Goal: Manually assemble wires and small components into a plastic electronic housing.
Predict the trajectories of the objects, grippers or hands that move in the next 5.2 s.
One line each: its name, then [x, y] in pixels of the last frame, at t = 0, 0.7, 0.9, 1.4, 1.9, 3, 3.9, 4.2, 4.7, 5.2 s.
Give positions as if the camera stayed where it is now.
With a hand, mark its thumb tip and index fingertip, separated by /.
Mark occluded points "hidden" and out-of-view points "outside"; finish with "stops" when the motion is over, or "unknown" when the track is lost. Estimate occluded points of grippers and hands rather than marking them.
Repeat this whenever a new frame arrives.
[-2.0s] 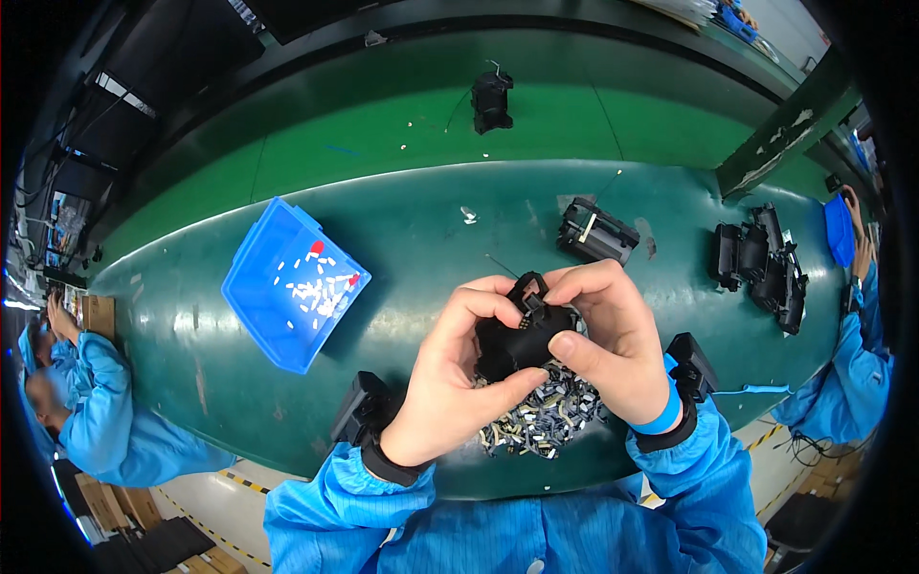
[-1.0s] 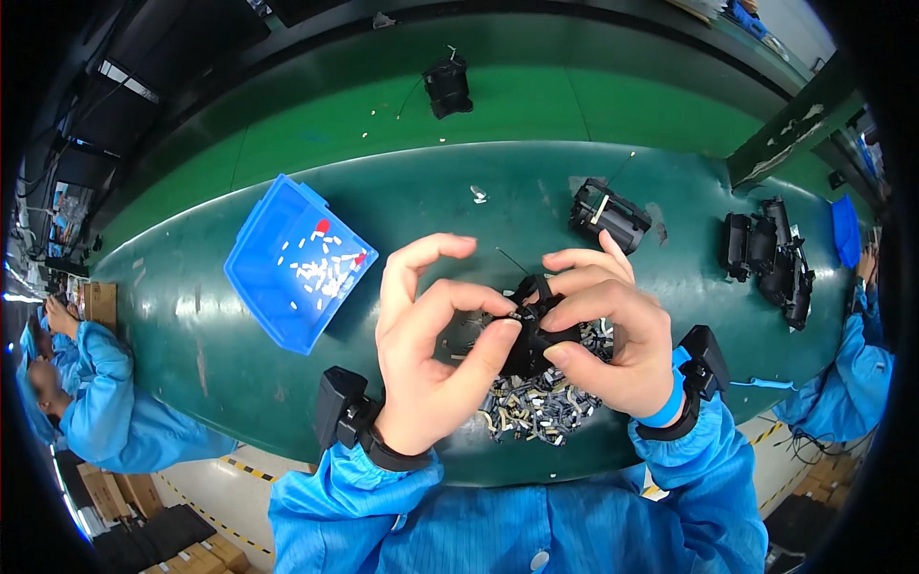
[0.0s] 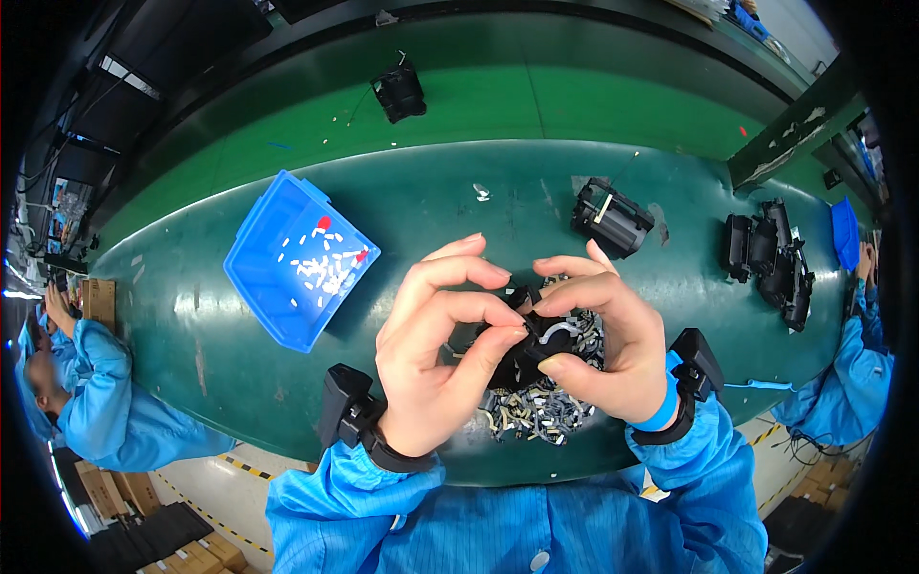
black plastic housing: [526, 344] [551, 47] [560, 65] [553, 73] [403, 126] stops
thin flex cable: hidden hidden hidden [516, 279] [487, 281] [545, 303] [558, 299] [553, 305] [552, 286] [549, 284]
left hand: [517, 328]/[508, 314] [487, 280]/[490, 264] [512, 299]/[514, 279] [495, 276]/[490, 270] [503, 304]/[505, 295] [518, 323]/[515, 310] [512, 329]/[522, 313] [504, 327]/[505, 317] [281, 242]/[276, 241] [275, 248]/[278, 239]
right hand: [540, 368]/[539, 316] [553, 30]/[576, 8] [548, 52]/[558, 30] [575, 57]/[565, 40] [552, 297]/[540, 273] [541, 322]/[549, 316] [537, 325]/[549, 322] [532, 332]/[545, 329] [552, 304]/[553, 323] [552, 310]/[560, 334]

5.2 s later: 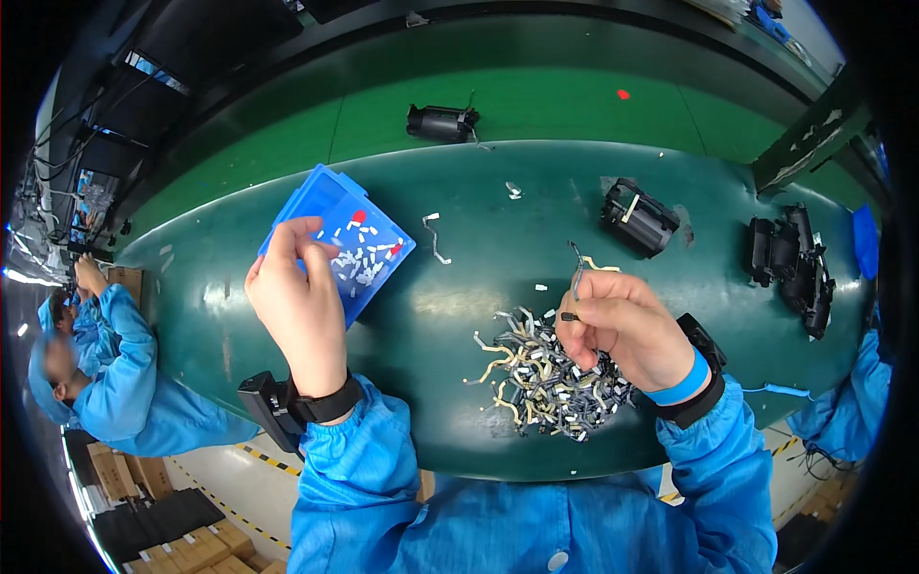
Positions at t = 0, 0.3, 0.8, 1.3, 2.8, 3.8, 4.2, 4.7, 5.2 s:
black plastic housing: [639, 218] [639, 218] [639, 218] [639, 205] [615, 286] [613, 282] [594, 288] [572, 303] [562, 304]
thin flex cable: [576, 280] [575, 282] [561, 301] hidden [593, 236] [586, 244] [553, 252] [555, 262] hidden
left hand: [309, 239]/[312, 231] [371, 233]/[363, 224] [545, 355]/[560, 341] [500, 300]/[498, 295] [480, 324]/[568, 285] [499, 328]/[562, 289] [536, 305]/[521, 276] [543, 280]/[493, 297] [541, 275]/[493, 283]
right hand: [579, 305]/[585, 329] [583, 299]/[584, 327] [578, 330]/[573, 349] [648, 258]/[600, 219] [560, 355]/[650, 253] [562, 354]/[649, 247] [548, 358]/[628, 250] [533, 361]/[613, 271] [540, 359]/[596, 269]

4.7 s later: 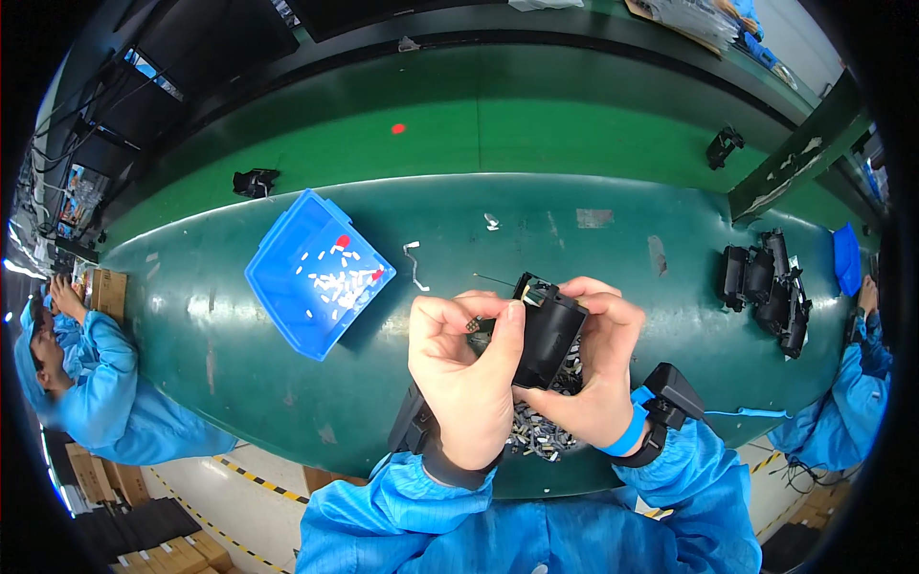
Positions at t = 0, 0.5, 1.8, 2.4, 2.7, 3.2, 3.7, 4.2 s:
black plastic housing: [543, 333] [532, 334] [543, 322] [536, 344] [546, 325] [536, 349] [547, 357] [532, 352]
thin flex cable: [528, 293] hidden [552, 301] [546, 317] [559, 309] [555, 334] [548, 326] [542, 327]
left hand: [517, 311]/[469, 325] [515, 305]/[469, 312] [521, 327]/[519, 335] [515, 339]/[505, 333] [552, 366]/[520, 324] [555, 384]/[512, 339] [557, 401]/[516, 338] [547, 385]/[524, 349]
right hand: [507, 385]/[583, 303] [513, 383]/[568, 300] [539, 368]/[565, 316] [528, 388]/[558, 327] [531, 374]/[562, 324] [579, 345]/[577, 319] [580, 338]/[583, 322] [552, 371]/[562, 321]

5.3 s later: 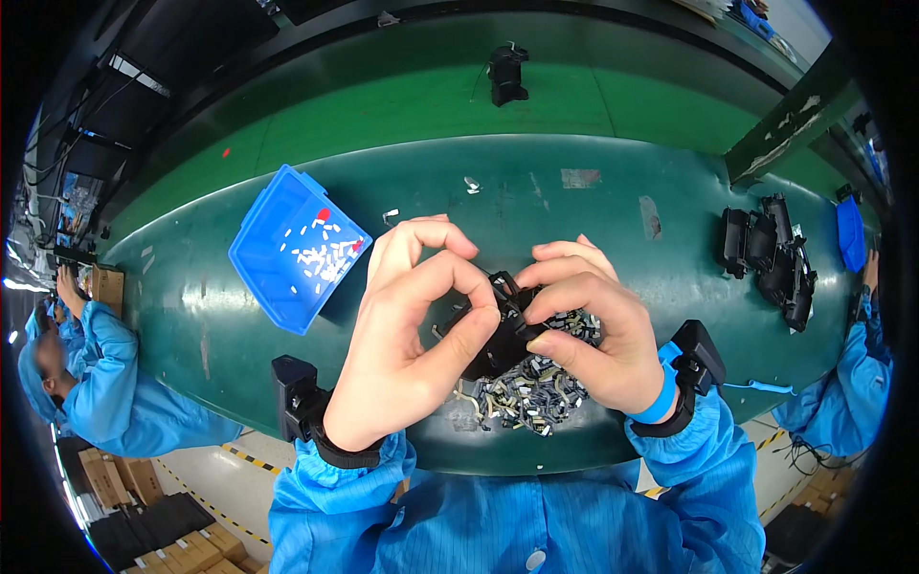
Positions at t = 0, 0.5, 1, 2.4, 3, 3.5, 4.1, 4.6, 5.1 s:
black plastic housing: [503, 327] [507, 314] [515, 317] [455, 287] [483, 100] [387, 73] stops
thin flex cable: [548, 256] [548, 256] [548, 256] [548, 256] [548, 256] [552, 276] [555, 245] [582, 242] [592, 265]
left hand: [493, 324]/[476, 317] [485, 320]/[474, 311] [500, 336]/[494, 314] [485, 312]/[486, 297] [472, 258]/[468, 223] [540, 268]/[537, 252] [519, 268]/[517, 261] [524, 310]/[514, 315] [525, 300]/[535, 275]
right hand: [531, 349]/[530, 317] [534, 345]/[532, 319] [530, 354]/[536, 307] [526, 289]/[539, 257] [551, 103]/[548, 89] [587, 108]/[620, 82] [538, 286]/[527, 284] [553, 285]/[550, 285] [557, 307]/[558, 297]

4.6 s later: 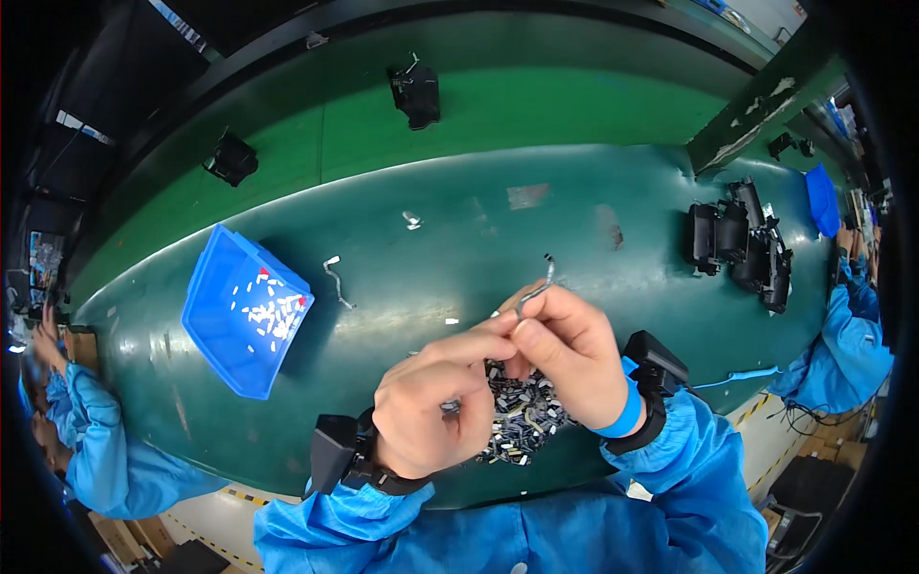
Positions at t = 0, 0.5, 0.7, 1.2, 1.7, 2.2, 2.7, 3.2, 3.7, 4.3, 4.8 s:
black plastic housing: [702, 238] [702, 238] [702, 238] [702, 238] [702, 238] [702, 238] [702, 238] [702, 238] [699, 237] [646, 216] [496, 272]
thin flex cable: [534, 291] [548, 314] [542, 317] [548, 309] [523, 300] [511, 353] [490, 398] [446, 345] [409, 333] [378, 271] [419, 262]
left hand: [482, 359]/[470, 372] [482, 346]/[488, 325] [491, 346]/[499, 326] [345, 312]/[335, 308] [344, 320]/[335, 298] [488, 390]/[488, 387] [472, 395]/[458, 402] [402, 351]/[401, 357] [368, 340]/[368, 333] [389, 359]/[354, 260] [346, 375]/[397, 264]
right hand: [510, 329]/[506, 327] [517, 349]/[516, 339] [516, 340]/[518, 337] [517, 334]/[525, 332] [529, 322]/[530, 333] [505, 366]/[509, 392] [590, 336]/[596, 343] [782, 180]/[785, 170] [702, 275]/[709, 208] [633, 236]/[695, 186] [493, 330]/[544, 204]

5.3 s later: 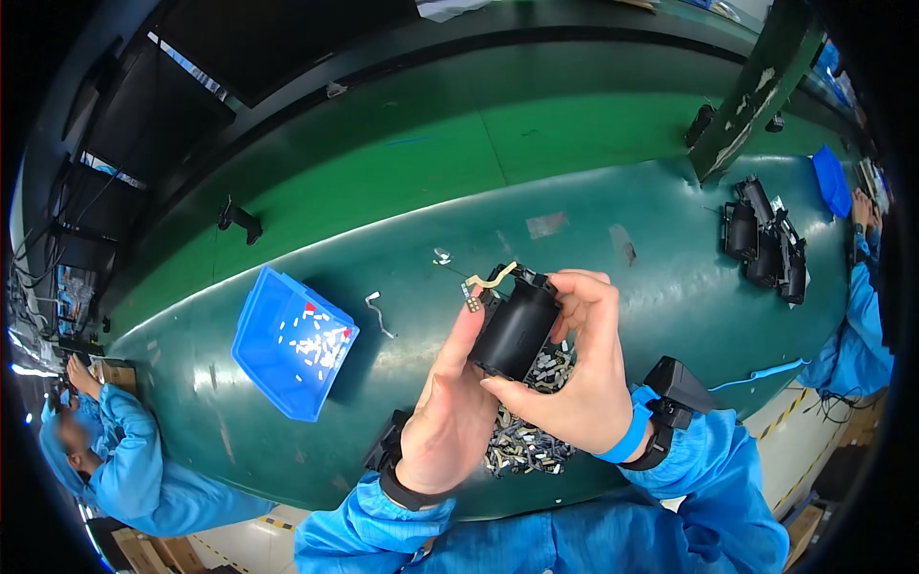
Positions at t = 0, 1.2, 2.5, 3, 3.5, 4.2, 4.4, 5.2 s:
black plastic housing: [514, 327] [500, 322] [505, 317] [491, 346] [493, 356] [503, 376] [500, 375] [491, 380]
thin flex cable: [488, 283] [480, 284] [508, 280] [478, 319] [517, 340] [514, 346] [512, 346] [497, 351]
left hand: [432, 383]/[468, 294] [429, 398]/[464, 299] [407, 399]/[490, 317] [520, 392]/[470, 329] [518, 396]/[483, 342] [503, 436]/[478, 339] [512, 424]/[485, 354] [489, 380]/[482, 362]
right hand: [493, 379]/[554, 280] [499, 379]/[521, 271] [515, 363]/[501, 285] [501, 384]/[481, 315] [540, 343]/[532, 331] [570, 345]/[555, 329] [555, 361]/[545, 329] [522, 402]/[516, 359]

